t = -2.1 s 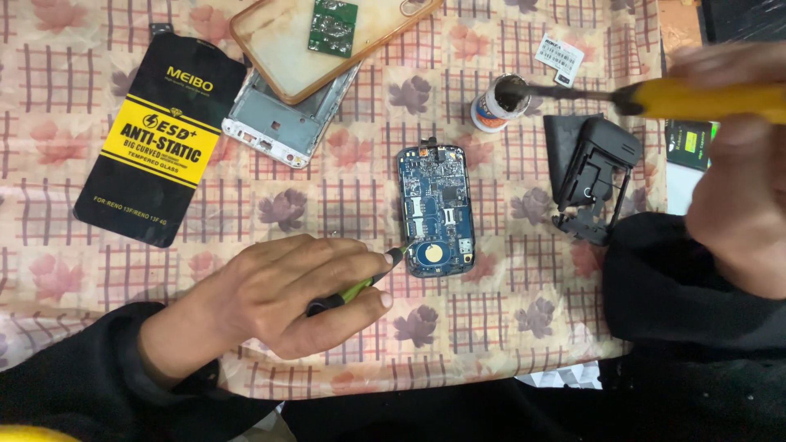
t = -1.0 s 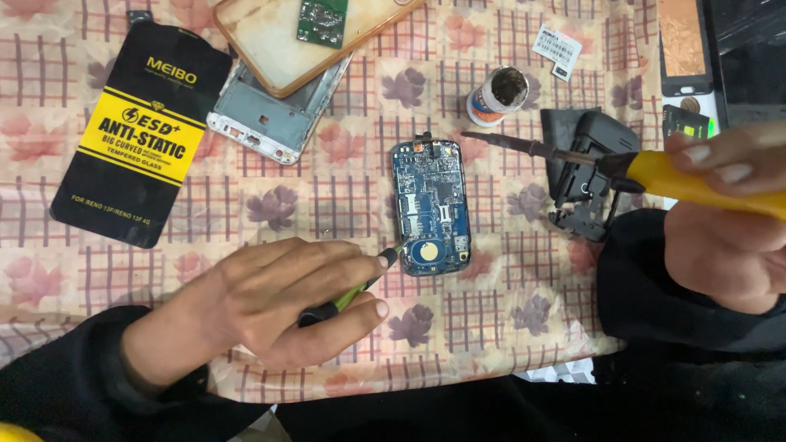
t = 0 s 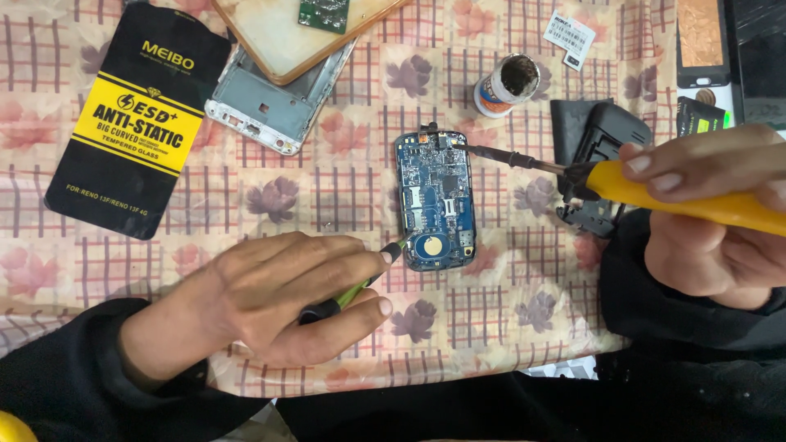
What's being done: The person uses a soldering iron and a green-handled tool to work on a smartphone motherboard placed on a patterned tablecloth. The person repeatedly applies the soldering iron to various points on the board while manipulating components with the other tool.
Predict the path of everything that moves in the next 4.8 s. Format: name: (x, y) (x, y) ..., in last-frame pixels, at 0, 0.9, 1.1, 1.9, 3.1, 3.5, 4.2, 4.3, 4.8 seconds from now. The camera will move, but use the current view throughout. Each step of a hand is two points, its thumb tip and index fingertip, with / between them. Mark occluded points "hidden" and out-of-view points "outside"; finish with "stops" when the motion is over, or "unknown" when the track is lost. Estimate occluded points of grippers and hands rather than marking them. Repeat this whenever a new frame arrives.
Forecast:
yellow-handled soldering iron: (612, 182) (606, 180) (608, 180) (607, 186) (576, 194) (573, 201) (573, 217) (574, 219) (576, 225)
left hand: (377, 307)/(378, 294) (384, 306)/(382, 295) (385, 307)/(384, 297) (380, 306)/(377, 298) (381, 283)/(378, 290) (381, 291)/(376, 291) (381, 283)/(377, 290) stops
right hand: (678, 212)/(759, 183) (670, 219)/(730, 181) (676, 225)/(747, 186) (658, 222)/(708, 197) (613, 240)/(693, 212) (609, 260)/(685, 229) (611, 286)/(680, 254) (608, 284)/(679, 255) (613, 298)/(665, 262)

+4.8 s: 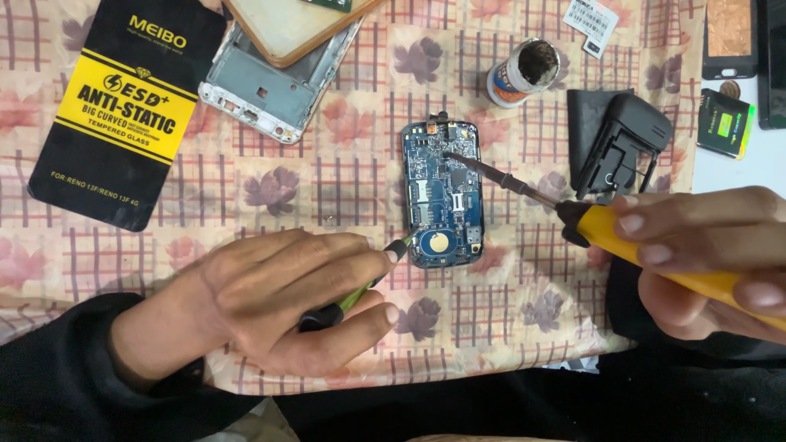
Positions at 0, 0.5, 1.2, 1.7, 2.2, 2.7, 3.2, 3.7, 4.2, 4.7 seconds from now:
yellow-handled soldering iron: (599, 226) (598, 225) (596, 221) (596, 221) (597, 217) (599, 221) (597, 221) (591, 212) (604, 201) (633, 190)
green and black screwdriver: (352, 297) (355, 295) (356, 295) (357, 293) (362, 288) (359, 284) (355, 277) (357, 280) (357, 271) (358, 289)
left hand: (385, 286)/(383, 299) (386, 295)/(382, 295) (395, 309)/(391, 298) (390, 290)/(385, 292) (387, 284)/(392, 282) (371, 287)/(376, 283) (369, 283)/(370, 278) (369, 278)/(370, 279) (368, 277)/(365, 274) (370, 291)/(374, 287)
right hand: (632, 305)/(702, 276) (627, 298)/(696, 274) (619, 290)/(709, 269) (625, 285)/(707, 258) (629, 281)/(705, 257) (644, 276)/(726, 264) (639, 300)/(708, 270) (653, 271)/(692, 265) (656, 241)/(715, 225) (741, 239)/outside

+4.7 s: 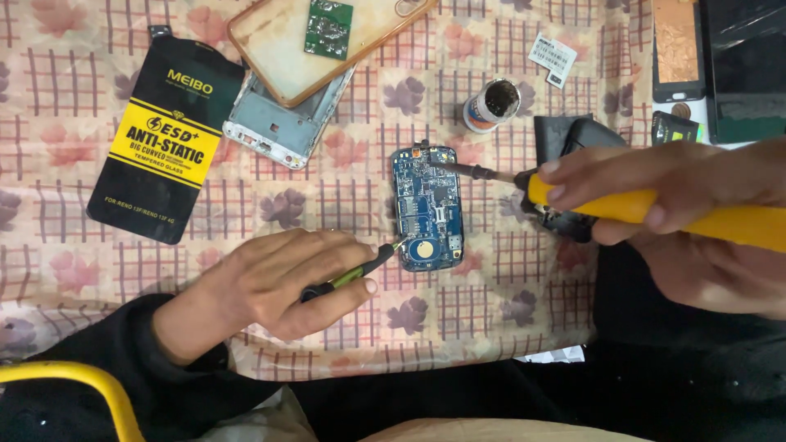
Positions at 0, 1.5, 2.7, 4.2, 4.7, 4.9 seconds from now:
yellow-handled soldering iron: (543, 189) (547, 204) (534, 226) (531, 238) (535, 235) (523, 246)
right hand: (627, 222)/(644, 222) (609, 268)/(624, 230) (598, 281)/(615, 257) (595, 292)/(544, 275) (583, 291)/(556, 280) (575, 315)/(572, 290)

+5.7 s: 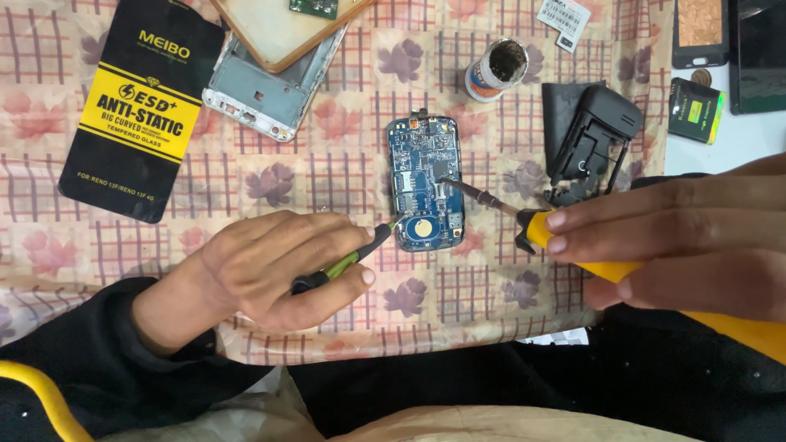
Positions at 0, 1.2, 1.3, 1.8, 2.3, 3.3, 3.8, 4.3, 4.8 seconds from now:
yellow-handled soldering iron: (543, 230) (577, 232) (576, 229) (686, 135) outside (645, 87) (658, 73) (616, 193) outside
left hand: (360, 261)/(363, 259) (363, 262)/(363, 259) (363, 262)/(363, 259) (362, 260)/(362, 256) (356, 268)/(357, 267) (351, 275)/(355, 272) (348, 277)/(352, 276) (352, 272)/(350, 272) (356, 277)/(355, 276)
right hand: (610, 303)/(627, 282) (626, 308)/(689, 305) (626, 304)/(683, 299) (684, 158)/(738, 141) (690, 139)/(745, 112) (701, 109)/(745, 74) (724, 93)/(740, 48) (686, 250)/(741, 233) (687, 235)/(739, 211)

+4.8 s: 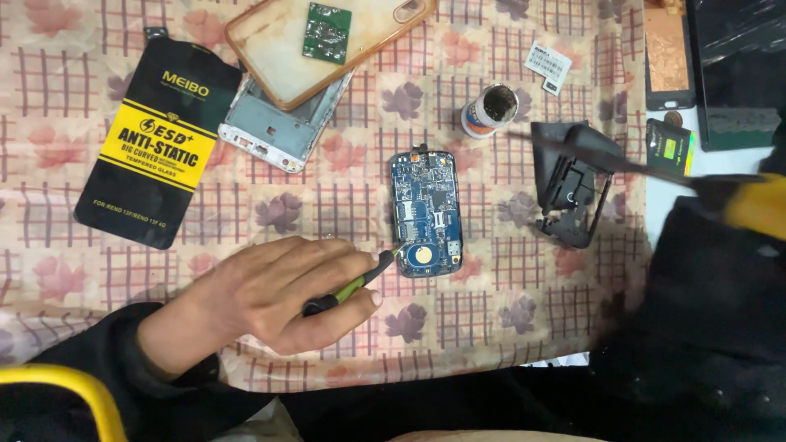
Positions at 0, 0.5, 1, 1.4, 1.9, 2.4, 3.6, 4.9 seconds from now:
yellow-handled soldering iron: (755, 205) (772, 188) (646, 214) (593, 194) (588, 194) (584, 189) (563, 210) (560, 198)
green and black screwdriver: (350, 287) (349, 288) (358, 288) (355, 286) (355, 289) (352, 290) (424, 421) (445, 343)
left hand: (368, 292)/(370, 288) (359, 294)/(367, 289) (369, 294)/(371, 289) (365, 291)/(369, 286) (364, 294)/(371, 290) (363, 292)/(371, 289) (418, 420)/(430, 427) (463, 418)/(482, 402)
right hand: (667, 248)/(709, 224) (712, 251)/(758, 230) (707, 236)/(738, 227) (651, 223)/(686, 212) (675, 229)/(686, 218) (664, 222)/(680, 205) (622, 249)/(669, 246) (678, 264)/(658, 240)

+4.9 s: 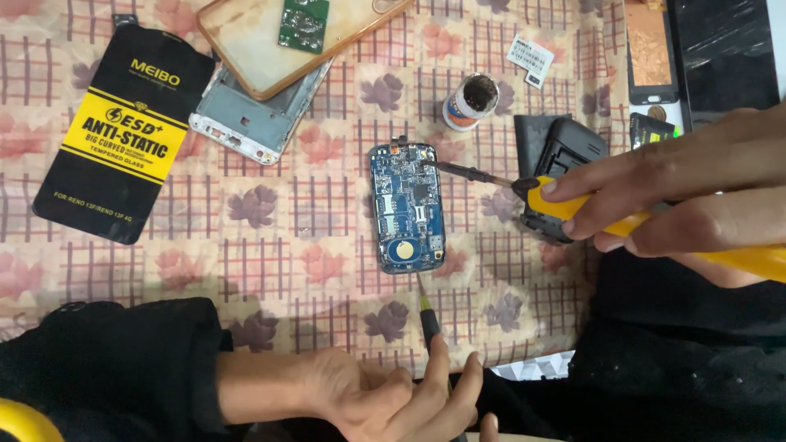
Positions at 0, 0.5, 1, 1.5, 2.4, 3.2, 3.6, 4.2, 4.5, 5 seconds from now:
yellow-handled soldering iron: (547, 196) (548, 196) (568, 225) (568, 241) (572, 266) (575, 273) (575, 264) (573, 290) (573, 296) (586, 303)
left hand: (454, 420)/(473, 402) (454, 400)/(466, 389) (462, 398)/(472, 382) (456, 388)/(473, 384) (461, 407)/(472, 383) (456, 402)/(471, 382) (456, 409)/(473, 383) (456, 398)/(470, 382) (455, 407)/(472, 385) (457, 394)/(472, 384)
right hand: (659, 258)/(641, 235) (620, 249)/(629, 231) (648, 271)/(673, 258) (621, 291)/(670, 280) (656, 330)/(696, 312) (657, 342)/(706, 324) (656, 323)/(683, 307) (658, 353)/(698, 337) (659, 356)/(657, 343) (667, 359)/(620, 330)

